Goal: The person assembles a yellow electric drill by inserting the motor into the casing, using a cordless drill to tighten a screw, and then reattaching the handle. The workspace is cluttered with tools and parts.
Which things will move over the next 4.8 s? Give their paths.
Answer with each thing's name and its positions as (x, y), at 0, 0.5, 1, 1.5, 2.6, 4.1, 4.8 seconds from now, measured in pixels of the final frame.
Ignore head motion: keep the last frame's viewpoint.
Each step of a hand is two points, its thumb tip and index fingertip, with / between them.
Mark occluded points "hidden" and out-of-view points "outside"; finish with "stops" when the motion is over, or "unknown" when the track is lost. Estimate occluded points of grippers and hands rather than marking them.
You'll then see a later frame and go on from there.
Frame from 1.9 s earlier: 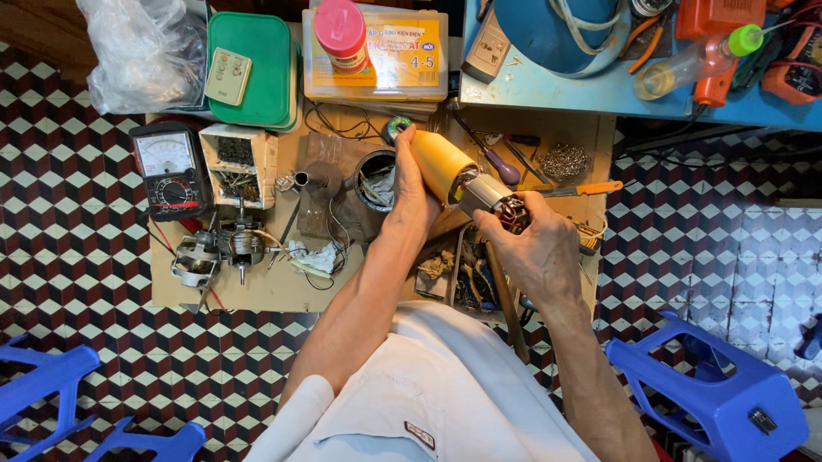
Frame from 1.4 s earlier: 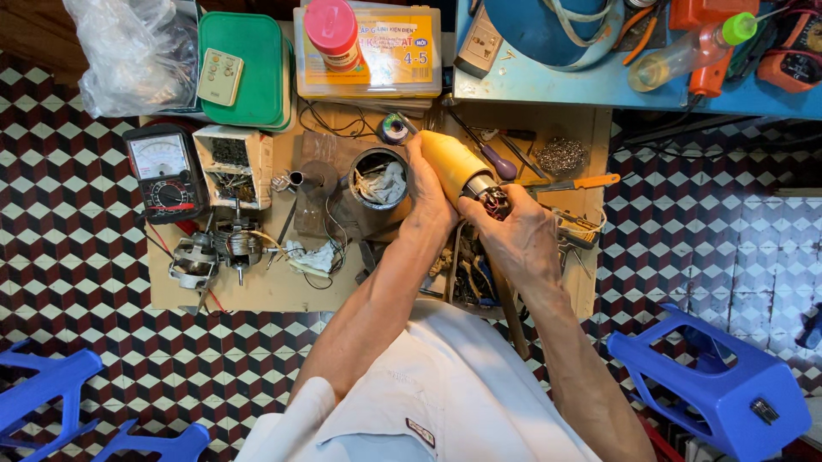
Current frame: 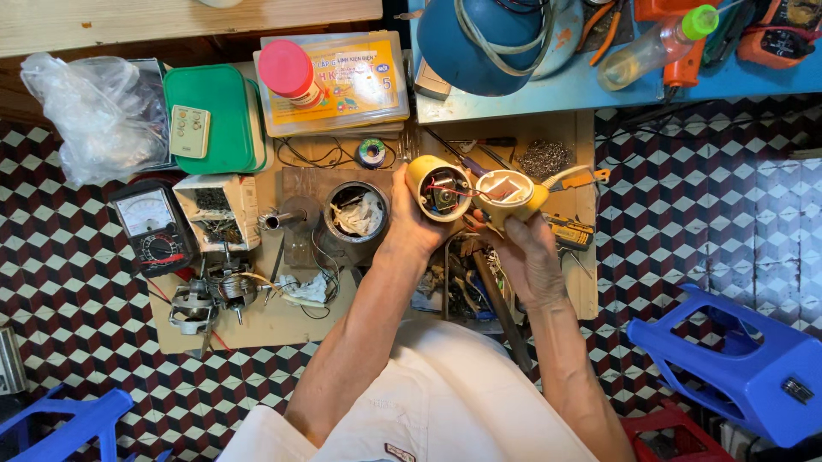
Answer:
yellow drill casing with metal shaft: (435, 187) (419, 179) (416, 181) (413, 177) (402, 180) (403, 175) (408, 172)
yellow drill handle with cord: (511, 196) (501, 222) (484, 230) (476, 229) (474, 232) (472, 236) (461, 224)
left hand: (407, 162)/(443, 159) (378, 152)/(421, 153) (373, 152)/(414, 157) (367, 156)/(415, 153) (355, 164)/(406, 159) (355, 155)/(410, 151) (369, 148)/(414, 151)
right hand: (511, 223)/(505, 184) (482, 241)/(505, 207) (469, 251)/(490, 218) (461, 247)/(483, 213) (451, 248)/(483, 222) (455, 255)/(482, 226) (453, 240)/(472, 209)

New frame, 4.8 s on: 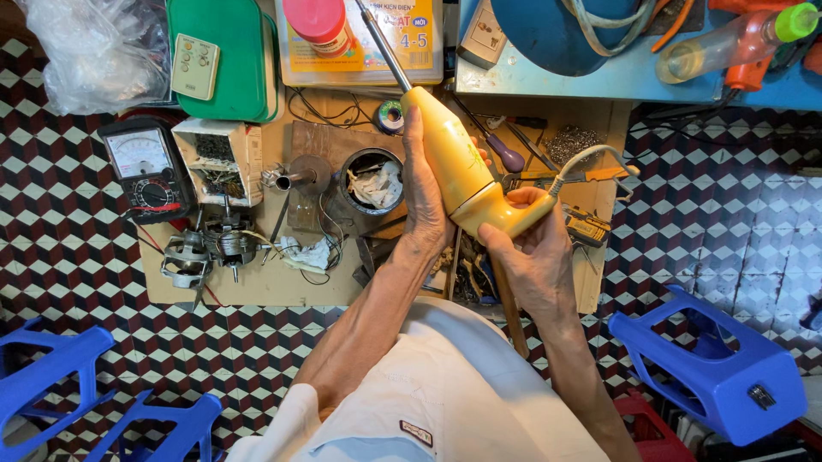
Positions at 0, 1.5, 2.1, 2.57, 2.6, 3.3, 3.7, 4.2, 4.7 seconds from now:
yellow drill casing with metal shaft: (446, 148) (446, 139) (448, 131) (448, 131) (448, 130) (455, 140) (454, 138) (441, 165) (459, 166)
yellow drill handle with cord: (498, 214) (493, 194) (496, 194) (497, 194) (498, 193) (502, 203) (504, 199) (497, 214) (508, 224)
left hand: (407, 115)/(453, 123) (435, 103)/(435, 108) (447, 114)/(436, 103) (438, 116)/(427, 107) (438, 117)/(426, 107) (455, 125)/(456, 108) (458, 127)/(457, 114) (424, 147)/(436, 128) (439, 125)/(450, 129)
right hand: (488, 232)/(512, 199) (493, 190)/(488, 182) (501, 190)/(487, 160) (502, 189)/(485, 160) (502, 189)/(484, 161) (501, 202)/(497, 176) (508, 197)/(500, 176) (486, 213)/(506, 194) (482, 233)/(520, 202)

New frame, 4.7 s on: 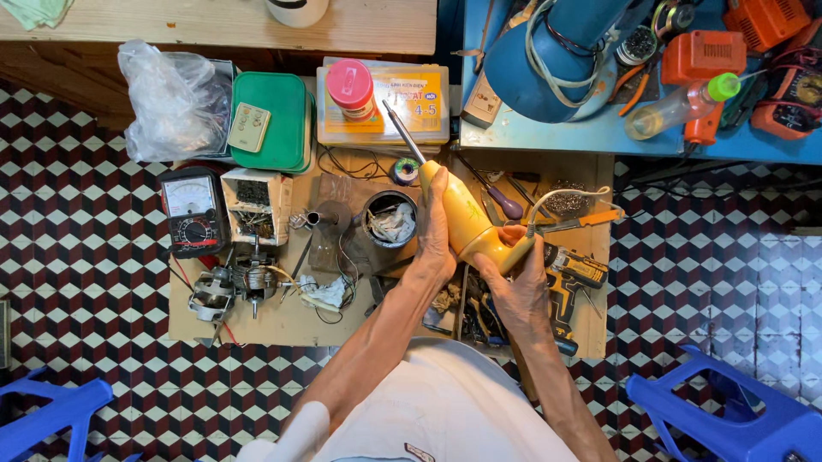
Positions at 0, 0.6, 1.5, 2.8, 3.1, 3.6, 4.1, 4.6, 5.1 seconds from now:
yellow drill casing with metal shaft: (457, 208) (458, 212) (455, 214) (503, 257) (479, 260) (475, 248) (449, 218) (457, 192) (464, 192)
yellow drill handle with cord: (498, 252) (505, 255) (498, 254) (561, 277) (517, 299) (513, 303) (495, 266) (494, 225) (514, 200)
left hand: (441, 173)/(451, 182) (422, 168)/(429, 172) (413, 163)/(430, 174) (493, 223)/(512, 228) (488, 226)/(501, 236) (470, 218)/(492, 230) (428, 181)/(470, 192) (445, 161)/(476, 177) (455, 155)/(478, 173)
right hand: (478, 260)/(507, 234) (481, 267)/(519, 228) (475, 265)/(509, 238) (505, 292)/(557, 270) (498, 348)/(575, 287) (521, 330)/(532, 286) (481, 286)/(507, 250) (480, 245)/(496, 205) (506, 215)/(520, 192)

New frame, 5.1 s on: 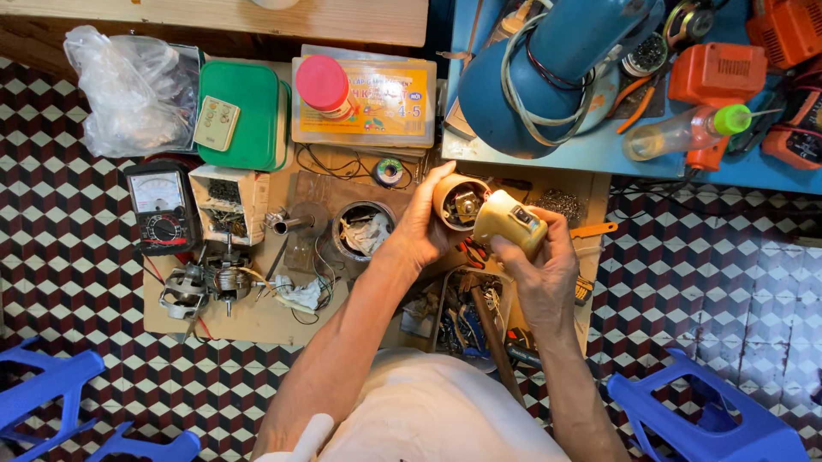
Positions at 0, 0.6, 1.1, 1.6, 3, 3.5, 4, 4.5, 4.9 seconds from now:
yellow drill casing with metal shaft: (459, 200) (461, 199) (460, 202) (460, 206) (452, 198) (456, 203) (437, 215) (424, 235) (425, 240)
yellow drill handle with cord: (510, 223) (514, 209) (523, 225) (517, 225) (506, 224) (513, 228) (507, 245) (507, 259) (509, 263)
left hand: (450, 159)/(475, 179) (451, 163)/(478, 181) (445, 168)/(473, 184) (443, 173)/(474, 188) (455, 175)/(454, 182) (448, 182)/(443, 195) (453, 208)/(458, 203) (443, 229)/(444, 216) (442, 237)/(444, 218)
right hand: (498, 241)/(517, 213) (509, 222)/(520, 200) (534, 230)/(529, 205) (525, 230)/(522, 206) (492, 232)/(513, 216) (502, 234)/(515, 223) (504, 252)/(511, 234) (498, 260)/(499, 238) (499, 266)/(500, 241)

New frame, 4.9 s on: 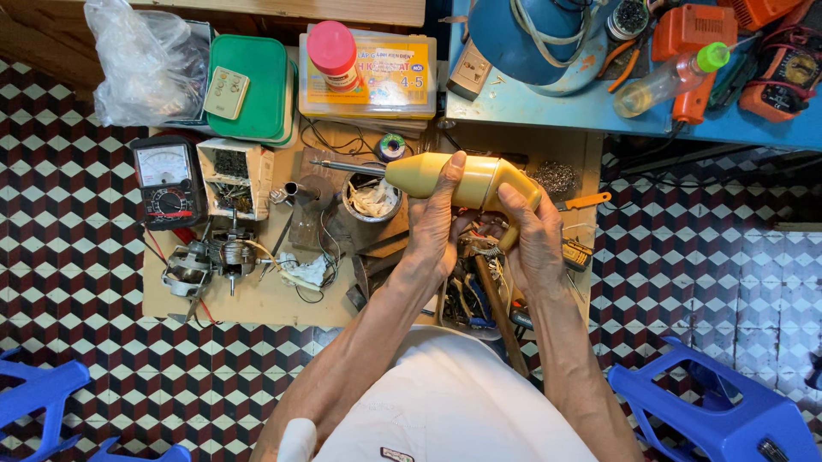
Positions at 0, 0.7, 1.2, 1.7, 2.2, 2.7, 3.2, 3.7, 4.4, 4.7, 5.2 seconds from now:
yellow drill casing with metal shaft: (441, 177) (432, 181) (426, 183) (423, 183) (426, 180) (424, 187) (416, 183) (415, 184) (423, 188) (415, 184) (410, 179)
yellow drill handle with cord: (516, 191) (509, 193) (500, 195) (498, 193) (502, 195) (494, 204) (482, 205) (482, 206) (493, 205) (480, 218) (465, 230)
left hand: (458, 164)/(455, 162) (450, 170)/(448, 167) (446, 165)/(442, 170) (441, 167)/(437, 170) (445, 169)/(438, 169) (439, 170)/(433, 172) (432, 165)/(436, 171) (424, 163)/(434, 171) (435, 170)/(441, 178) (425, 163)/(430, 171) (421, 163)/(423, 169)
right hand: (509, 190)/(506, 176) (498, 194)/(499, 182) (491, 192)/(489, 179) (485, 192)/(488, 184) (489, 195)/(489, 184) (497, 201)/(478, 187) (506, 194)/(474, 185) (522, 185)/(474, 183) (523, 192)/(491, 195) (468, 246)/(488, 193) (455, 259)/(474, 203)

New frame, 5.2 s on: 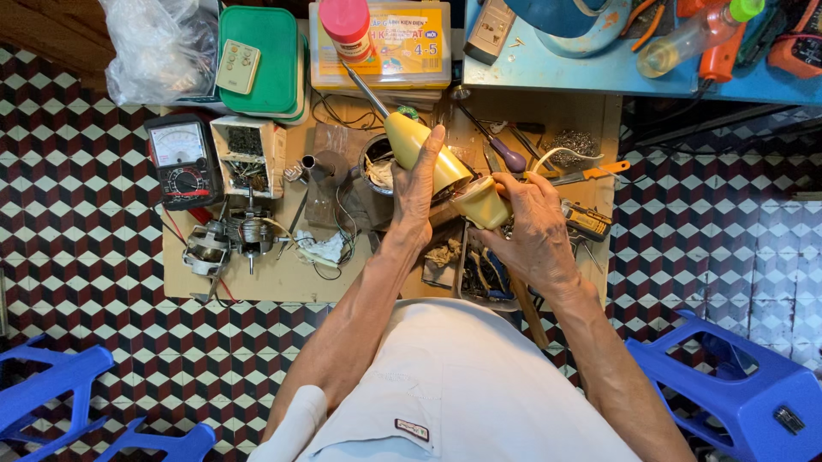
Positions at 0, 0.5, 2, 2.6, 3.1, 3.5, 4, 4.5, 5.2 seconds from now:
yellow drill casing with metal shaft: (425, 153) (428, 144) (479, 129) (475, 119) (467, 109) (466, 115) (465, 105) (467, 121) (461, 124)
yellow drill handle with cord: (484, 203) (476, 200) (555, 124) (555, 126) (548, 135) (543, 140) (538, 141) (532, 133) (533, 129)
left hand: (437, 134)/(437, 141) (412, 125)/(422, 127) (456, 96)/(469, 108) (461, 97)/(465, 104) (444, 92)/(453, 95) (445, 81)/(459, 93) (435, 85)/(451, 88) (433, 94)/(453, 103) (425, 108)/(450, 109)
right hand: (474, 233)/(493, 175) (469, 228)/(488, 180) (583, 105)/(560, 105) (582, 103)/(553, 109) (574, 115)/(545, 121) (567, 118)/(531, 121) (553, 131)/(517, 128) (560, 110)/(522, 112) (558, 115)/(539, 117)

